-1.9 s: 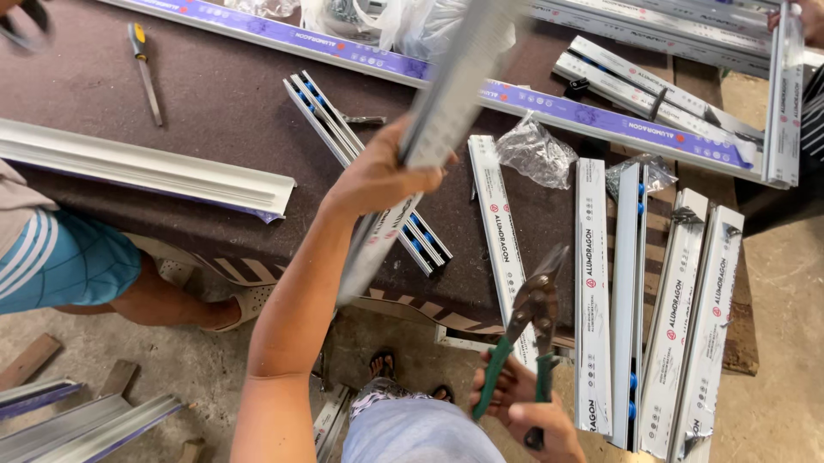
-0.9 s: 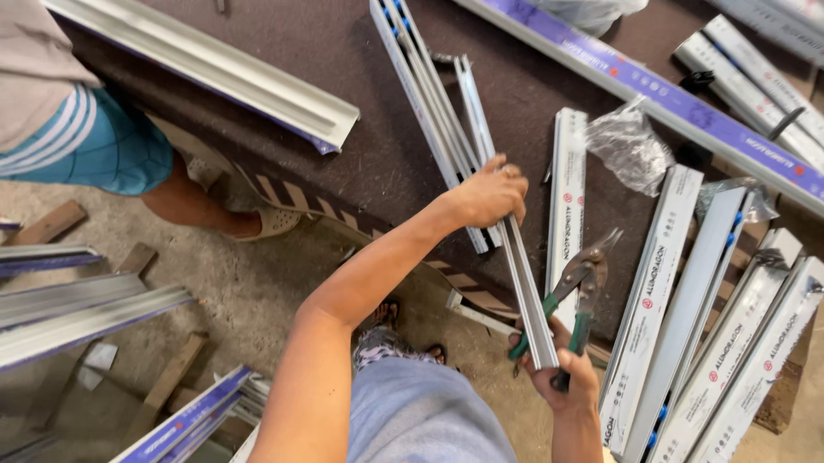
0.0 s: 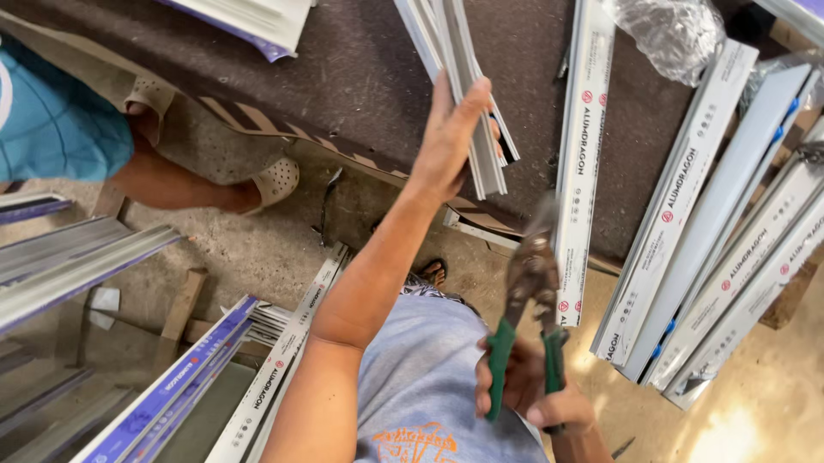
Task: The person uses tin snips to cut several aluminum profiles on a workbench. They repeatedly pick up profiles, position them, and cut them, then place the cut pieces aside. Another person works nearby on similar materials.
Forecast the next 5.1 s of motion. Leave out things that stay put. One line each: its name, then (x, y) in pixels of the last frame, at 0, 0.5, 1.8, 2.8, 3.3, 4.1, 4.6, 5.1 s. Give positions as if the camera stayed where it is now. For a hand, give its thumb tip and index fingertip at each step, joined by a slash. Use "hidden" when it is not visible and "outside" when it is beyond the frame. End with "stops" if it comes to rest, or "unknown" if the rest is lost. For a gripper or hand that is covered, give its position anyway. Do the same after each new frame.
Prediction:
green-handled tin snips: (532, 296) (500, 307) (488, 305) (494, 305) (515, 297) (600, 259) (666, 227) (614, 159)
aluminum profile with white film: (461, 58) (485, 85) (522, 103) (526, 97) (514, 70) (485, 30) (528, 76) (527, 83)
left hand: (478, 92)/(456, 64) (507, 117)/(471, 54) (540, 153)/(512, 63) (542, 130)/(522, 57) (540, 82)/(517, 11) (458, 233)/(440, 169) (564, 182)/(516, 152) (524, 197)/(516, 158)
right hand: (539, 417)/(481, 342) (552, 425)/(468, 369) (532, 440)/(452, 379) (530, 432)/(473, 391) (547, 433)/(462, 358) (573, 351)/(536, 278) (614, 274)/(619, 251) (567, 191)/(629, 172)

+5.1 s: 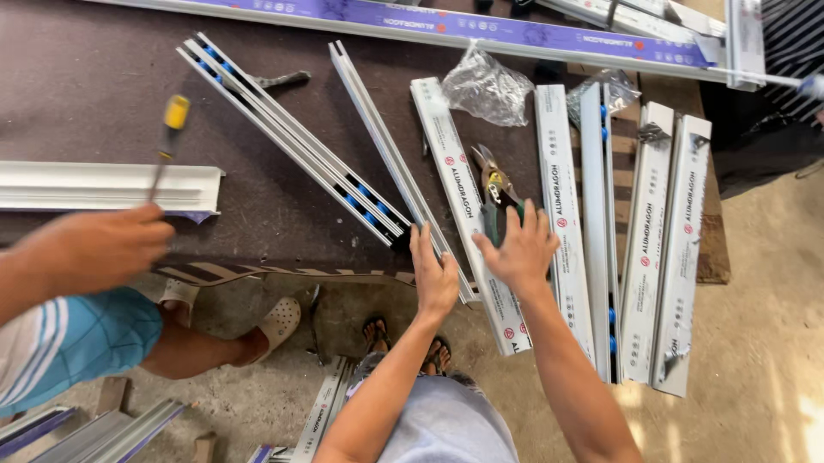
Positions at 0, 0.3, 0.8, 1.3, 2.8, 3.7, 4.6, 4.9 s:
aluminum profile with white film: (467, 212) (464, 208) (481, 202) (579, 270) (603, 289) outside outside (823, 433)
left hand: (445, 253)/(426, 225) (447, 292)/(435, 261) (496, 331)/(527, 309) (541, 361)/(575, 308) (507, 148)/(511, 146) (622, 396)/(719, 330) (642, 446)/(735, 429) (641, 453)/(719, 446)
right hand: (477, 237)/(515, 206) (491, 330)/(518, 306) (513, 385)/(549, 323) (570, 377)/(582, 328) (657, 449)/(711, 436) outside outside outside

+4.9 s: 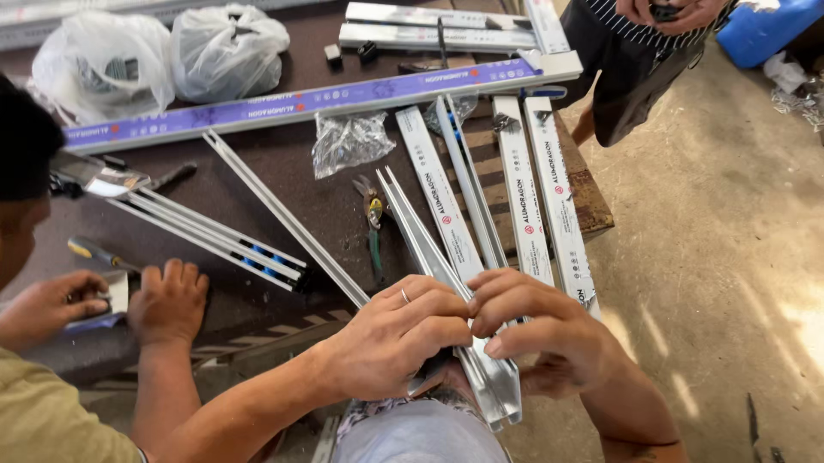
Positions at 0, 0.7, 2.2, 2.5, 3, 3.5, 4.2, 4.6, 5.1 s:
green-handled tin snips: (373, 219) (373, 219) (592, 434) (590, 430) (574, 427) (559, 423) (552, 406) (554, 407) (548, 413)
aluminum profile with white film: (440, 283) (421, 296) (459, 243) (488, 250) (476, 243) (482, 239) (455, 229) (458, 225) (444, 212)
left hand: (458, 376)/(466, 337) (447, 346)/(446, 319) (495, 269)/(437, 214) (523, 283)/(461, 216) (515, 291)/(448, 220) (517, 287)/(450, 213) (483, 250)/(424, 190) (491, 250)/(429, 183) (471, 232)/(420, 176)
right hand: (501, 397)/(495, 349) (503, 286)/(499, 256) outside outside outside outside outside outside outside

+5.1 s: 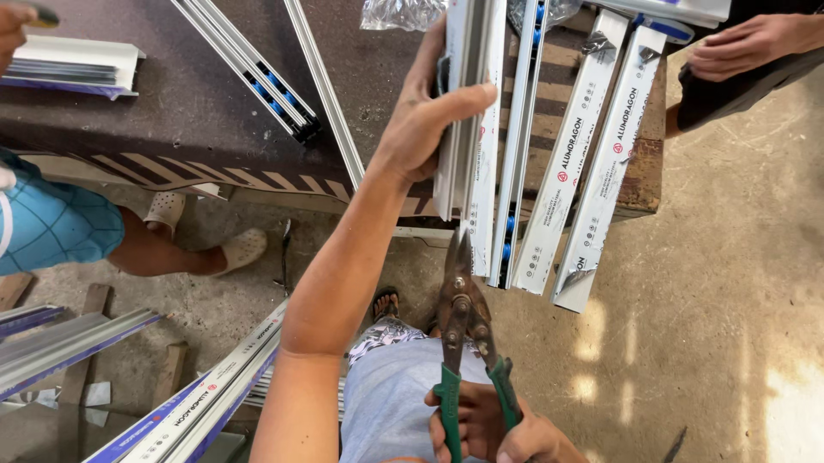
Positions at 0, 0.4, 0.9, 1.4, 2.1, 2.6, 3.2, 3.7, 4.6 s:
green-handled tin snips: (465, 322) (539, 300) (601, 265) (525, 277) (470, 220) (511, 260) (456, 308) (454, 305) (440, 304)
aluminum profile with white film: (466, 71) (482, 70) (515, 197) (433, 212) (444, 158) (378, 128) (400, 98) (421, 100) (460, 104)
left hand: (485, 106)/(459, 12) (481, 168)/(476, 51) (453, 189)/(508, 160) (412, 201)/(435, 208) (458, 225)/(438, 209) (406, 177)/(424, 189) (427, 146)/(410, 134) (440, 161)/(408, 115) (454, 173)/(431, 110)
right hand: (511, 450)/(428, 395) (508, 348)/(485, 333) (570, 289)/(539, 288) (523, 340)/(486, 304) (459, 294)/(459, 255) (498, 351)/(488, 294) (514, 418)/(438, 380) (519, 416)/(437, 384) (485, 425)/(425, 394)

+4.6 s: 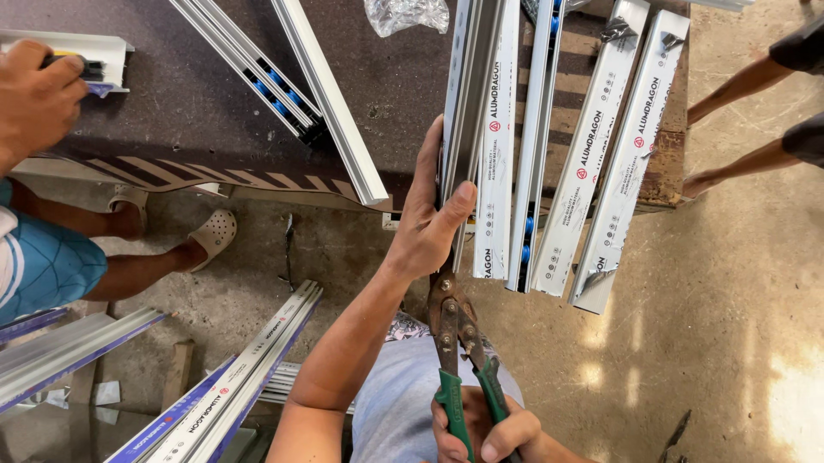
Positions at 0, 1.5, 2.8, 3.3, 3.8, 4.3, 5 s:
green-handled tin snips: (456, 334) (447, 330) (438, 113) stops
aluminum profile with white film: (470, 116) (440, 96) (375, 105) (348, 80) (365, 94) stops
aluminum profile with white film: (498, 129) (498, 129) (498, 129) (498, 129) (498, 129) (532, 162) (552, 174)
left hand: (468, 194)/(441, 124) (451, 133)/(423, 75) (411, 213)/(415, 200) (380, 204)/(367, 193) (470, 253)/(476, 247) (512, 285)/(495, 238) (529, 270)/(529, 222)
right hand: (500, 453)/(437, 418) (504, 457)/(420, 397) (447, 240)/(455, 180) (393, 244)/(412, 187) (583, 308)/(595, 299) (523, 324)/(532, 288) (538, 303)/(567, 277)

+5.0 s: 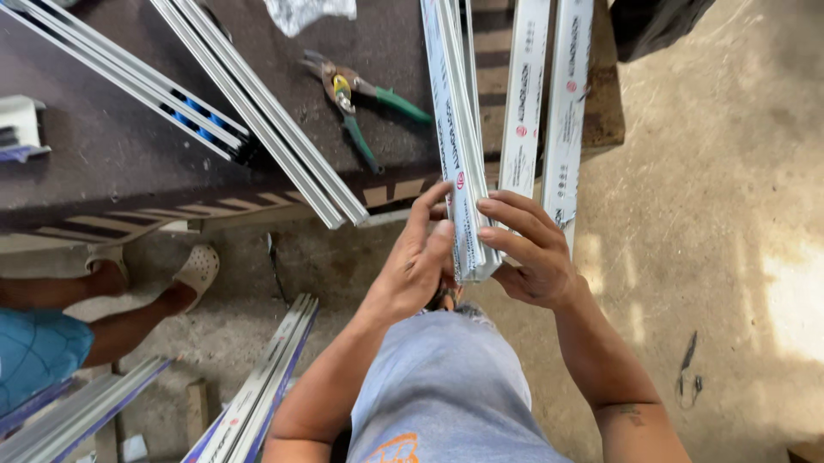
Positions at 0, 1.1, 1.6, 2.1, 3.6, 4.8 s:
aluminum profile with white film: (455, 129) (478, 192) (472, 188) (539, 232) (445, 157) (173, 157)
left hand: (454, 227)/(449, 182) (484, 347)/(493, 315) (465, 331)/(474, 247) (210, 163)/(244, 114) (438, 266)/(450, 227) (315, 300)/(279, 239)
right hand: (474, 258)/(484, 224) (498, 333)/(531, 287) (461, 301)/(503, 235) (770, 361)/(822, 286) (453, 308)/(493, 254) (336, 182)/(377, 109)

